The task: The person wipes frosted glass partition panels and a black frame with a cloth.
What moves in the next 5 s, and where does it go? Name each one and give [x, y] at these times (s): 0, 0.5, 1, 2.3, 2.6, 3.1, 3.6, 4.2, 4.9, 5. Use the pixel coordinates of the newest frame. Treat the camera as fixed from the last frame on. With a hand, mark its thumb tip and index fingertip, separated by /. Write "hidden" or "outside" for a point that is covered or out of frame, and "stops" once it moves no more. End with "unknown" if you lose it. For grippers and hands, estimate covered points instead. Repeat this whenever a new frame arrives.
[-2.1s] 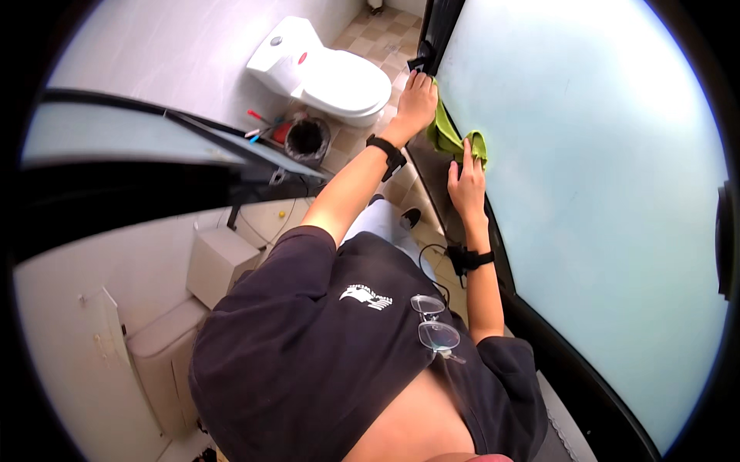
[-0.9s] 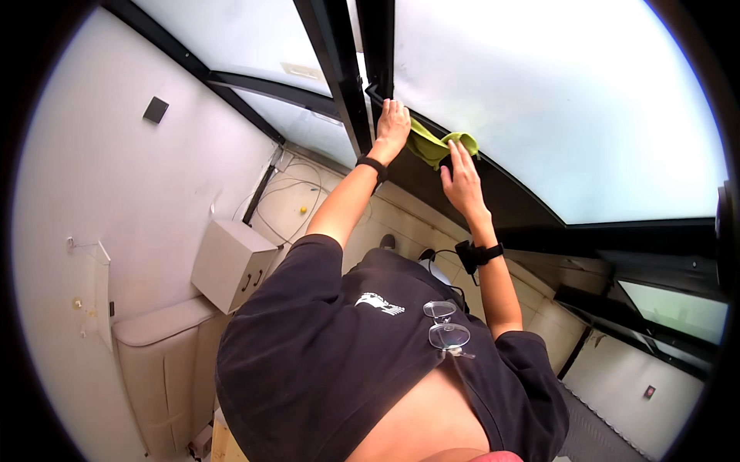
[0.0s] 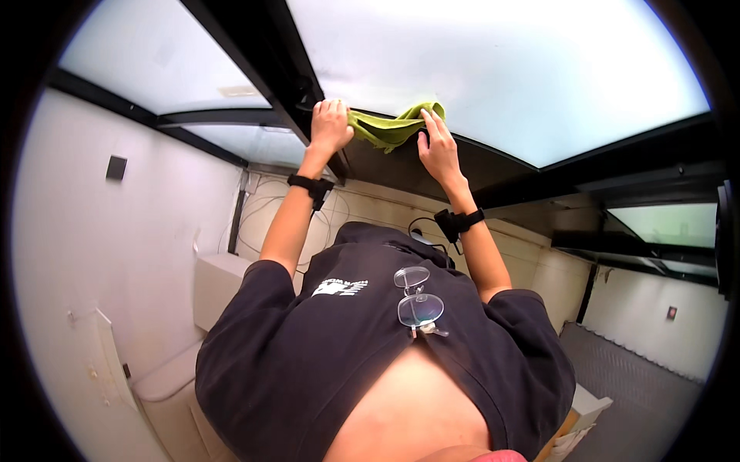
green cleaning cloth: [390, 127] [409, 138] [446, 156] [699, 153] [692, 154] [662, 149] [595, 165] hidden [692, 111] [685, 118]
black-framed frosted glass door: [486, 69] [454, 50] stops
left hand: [346, 117]/[346, 106] [351, 131]/[357, 116] [391, 131]/[392, 133] unknown
right hand: [421, 129]/[424, 106] [467, 135]/[470, 128] [506, 167]/[509, 162] unknown

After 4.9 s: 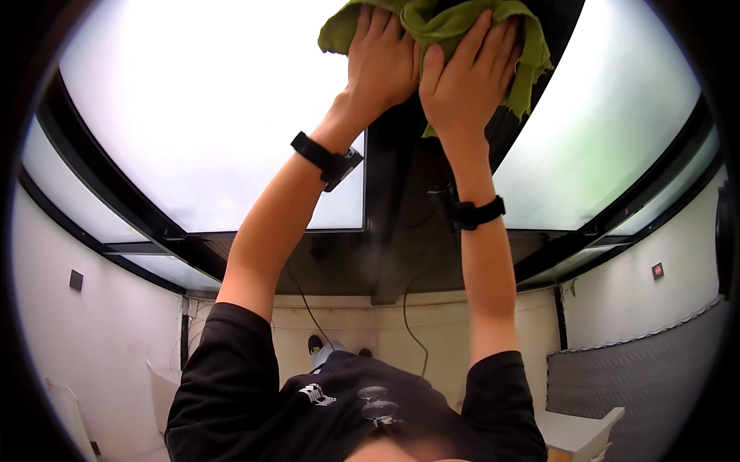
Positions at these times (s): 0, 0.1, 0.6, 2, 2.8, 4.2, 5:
green cleaning cloth: [425, 29] [428, 48] [419, 175] [430, 187] hidden [445, 177] [507, 3]
left hand: [425, 39]/[423, 7] [423, 60]/[424, 32] [410, 180]/[406, 146] [423, 200]/[414, 185] unknown
right hand: [440, 44]/[491, 13] [425, 62]/[480, 30] [417, 181]/[449, 161] [422, 187]/[456, 158] outside [448, 180]/[452, 156] outside

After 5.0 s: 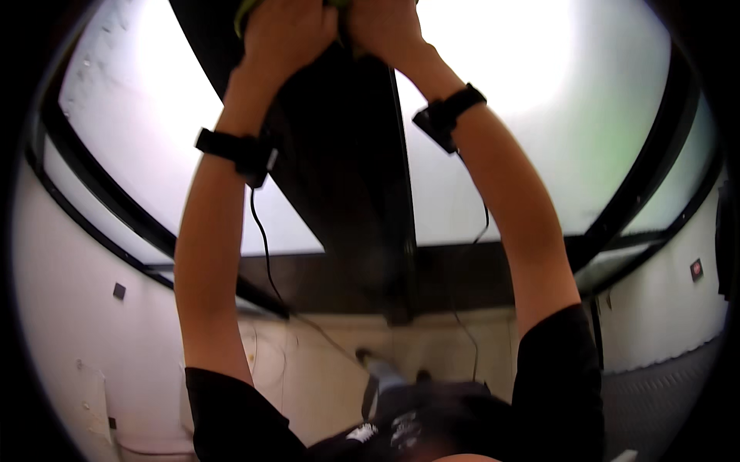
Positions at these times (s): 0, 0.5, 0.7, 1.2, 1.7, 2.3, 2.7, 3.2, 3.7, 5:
green cleaning cloth: [335, 7] [379, 164] [396, 225] [436, 280] [518, 290] [616, 308] [635, 277] [607, 245] [624, 245] [624, 245]
left hand: outside [381, 195]/[378, 166] [389, 250]/[389, 233] [400, 292]/[407, 284] [474, 284]/[481, 281] [605, 292]/[605, 289] [618, 289]/[628, 269] [593, 271]/[594, 246] [606, 271]/[612, 249] [615, 262]/[619, 241]
right hand: outside [393, 186]/[394, 183] [411, 240]/[408, 231] [471, 287]/[472, 274] [556, 295]/[560, 291] [637, 314]/[640, 309] [647, 283]/[652, 271] [614, 260]/[617, 242] [633, 252]/[635, 238] [624, 260]/[627, 241]

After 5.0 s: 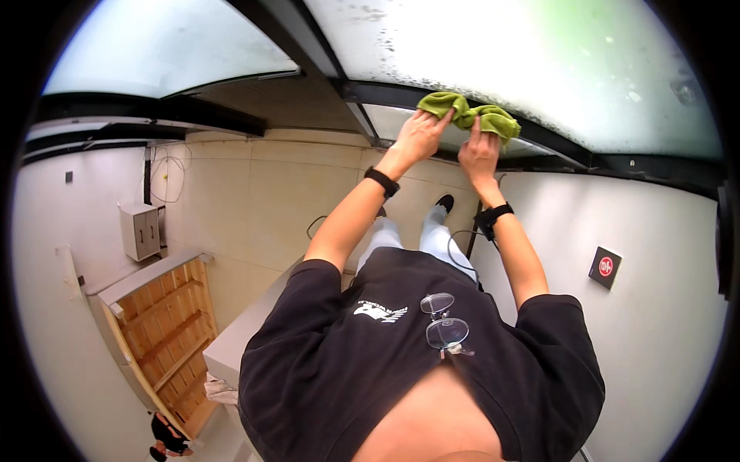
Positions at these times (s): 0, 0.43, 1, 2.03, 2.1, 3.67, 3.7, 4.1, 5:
green cleaning cloth: [468, 114] [391, 93] [390, 97] [388, 89] [391, 88] hidden hidden hidden hidden
left hand: [434, 131]/[452, 104] [380, 114]/[368, 86] [378, 121]/[371, 93] stops
right hand: [469, 138]/[478, 112] [396, 120]/[391, 91] [405, 123]/[393, 95] [399, 115]/[393, 87] [401, 114]/[395, 87] unknown

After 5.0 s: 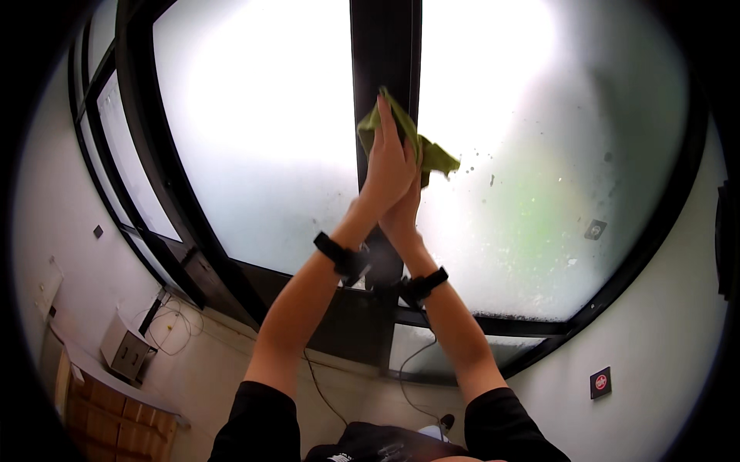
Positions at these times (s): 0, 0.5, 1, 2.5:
green cleaning cloth: [407, 139] [399, 159] [424, 54] [400, 248]
left hand: [410, 136]/[378, 96] [400, 151]/[370, 112] [420, 22]/outside [403, 250]/[379, 227]
right hand: [370, 176]/[409, 144] [381, 196]/[415, 164] [366, 76]/[419, 44] [370, 282]/[387, 262]

